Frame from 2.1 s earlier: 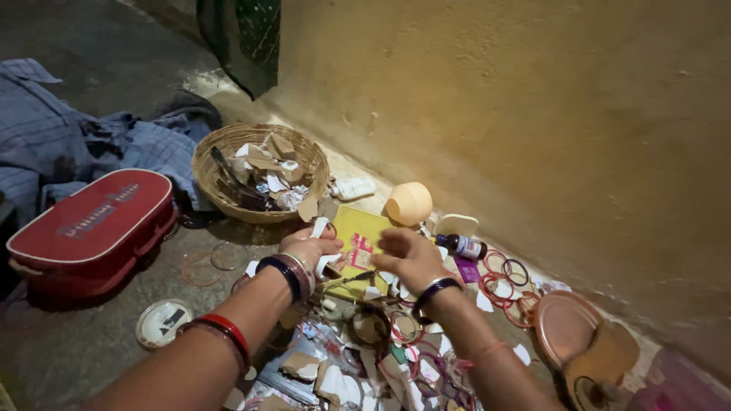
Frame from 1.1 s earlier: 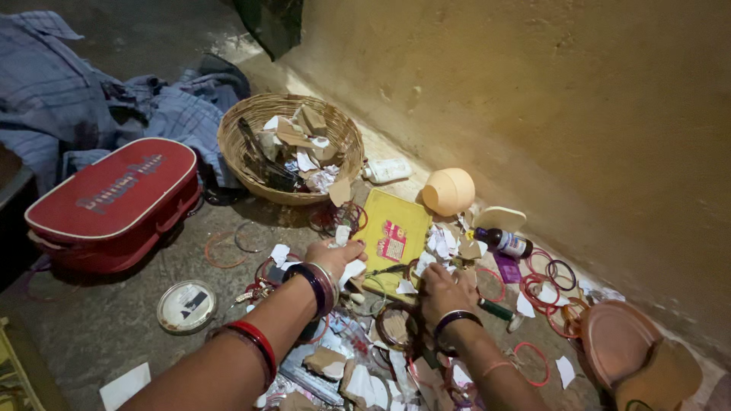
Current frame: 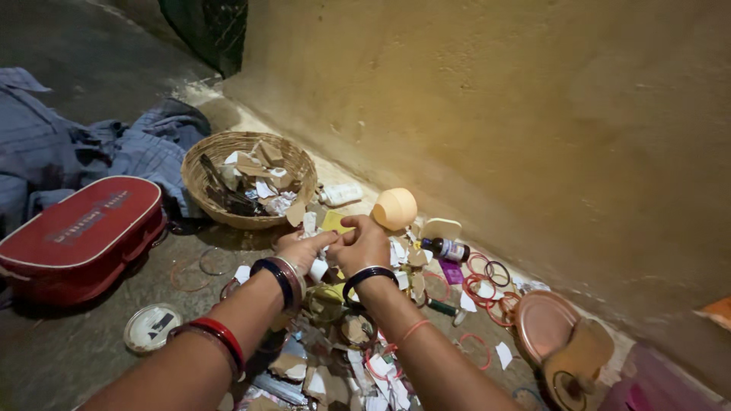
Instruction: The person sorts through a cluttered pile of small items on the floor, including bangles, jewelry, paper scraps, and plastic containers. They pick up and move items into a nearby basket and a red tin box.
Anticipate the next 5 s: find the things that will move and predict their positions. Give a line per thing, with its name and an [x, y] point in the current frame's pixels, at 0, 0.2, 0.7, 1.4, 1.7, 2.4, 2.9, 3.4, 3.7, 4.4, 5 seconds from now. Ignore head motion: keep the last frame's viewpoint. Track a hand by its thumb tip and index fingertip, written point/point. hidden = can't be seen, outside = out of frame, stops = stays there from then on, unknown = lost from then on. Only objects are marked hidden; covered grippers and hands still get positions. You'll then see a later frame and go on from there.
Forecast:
handful of white paper scraps: [316, 251] [315, 250] [319, 268] [318, 275] [312, 248] [198, 157] [202, 167] stops
left hand: [336, 231]/[333, 232] [333, 239]/[331, 237] [343, 257]/[348, 253] [334, 261]/[337, 261] [316, 238]/[320, 231] [239, 155]/[224, 148] [255, 188]/[240, 178] [327, 243]/[320, 225] [342, 270]/[336, 249] [353, 273]/[336, 252] [339, 260]/[339, 255]
right hand: [335, 246]/[345, 225] [330, 245]/[345, 223] [311, 300]/[314, 237] [326, 278]/[319, 249] [310, 258]/[308, 222] [253, 209]/[260, 177] [279, 252]/[284, 226] [362, 287]/[362, 270] [386, 298]/[387, 276] [379, 283]/[386, 256] [393, 263]/[401, 242]

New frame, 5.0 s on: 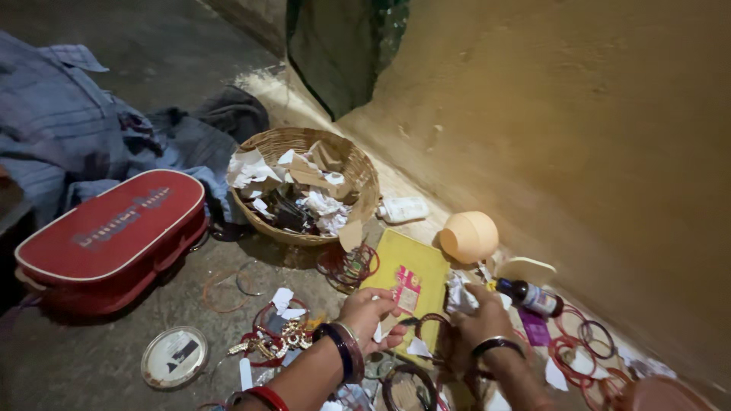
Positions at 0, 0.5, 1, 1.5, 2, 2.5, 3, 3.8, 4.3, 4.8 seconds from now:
crumpled white paper wad: [459, 296] [451, 287] [458, 322] [467, 305] [425, 295] [357, 286] [285, 172] [278, 177] stops
torn white paper piece: [380, 331] [374, 333] [377, 340] [391, 344] hidden hidden hidden hidden hidden hidden
left hand: [393, 304]/[392, 296] [390, 306]/[390, 298] [391, 311]/[391, 302] [408, 305]/[410, 302] [411, 278]/[424, 277] [359, 264]/[367, 261] [242, 123]/[276, 151] [325, 379]/[324, 371] [297, 410]/[302, 397] [281, 402]/[289, 399]
right hand: [459, 315]/[471, 288] [443, 304]/[452, 272] [459, 327]/[462, 313] [459, 299]/[457, 303] [414, 296]/[417, 280] [349, 299]/[368, 258] [349, 310]/[373, 276] [402, 396]/[402, 382] outside/[374, 397] [373, 402]/[371, 387]

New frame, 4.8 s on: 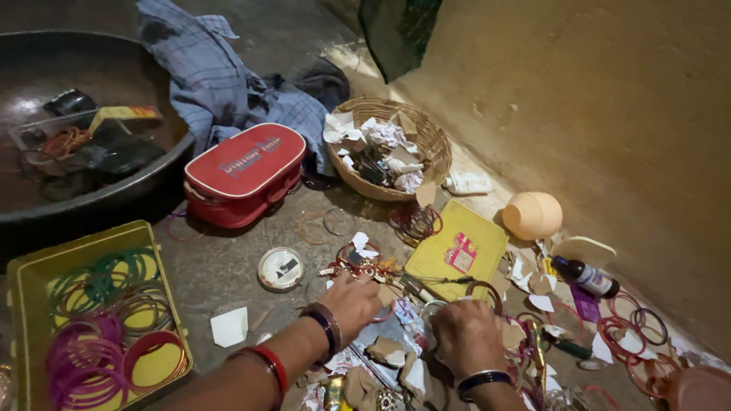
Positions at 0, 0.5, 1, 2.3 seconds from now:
thin orange bangle: [315, 228] [315, 228] hidden [341, 235]
red bangle: hidden hidden [355, 255] [390, 251]
left hand: [365, 312]/[371, 312] [377, 286]/[377, 276] [336, 245]/[336, 223] [344, 211]/[344, 211]
right hand: [440, 325]/[439, 315] [392, 293]/[393, 285] [371, 259]/[374, 255] [413, 256]/[404, 254]

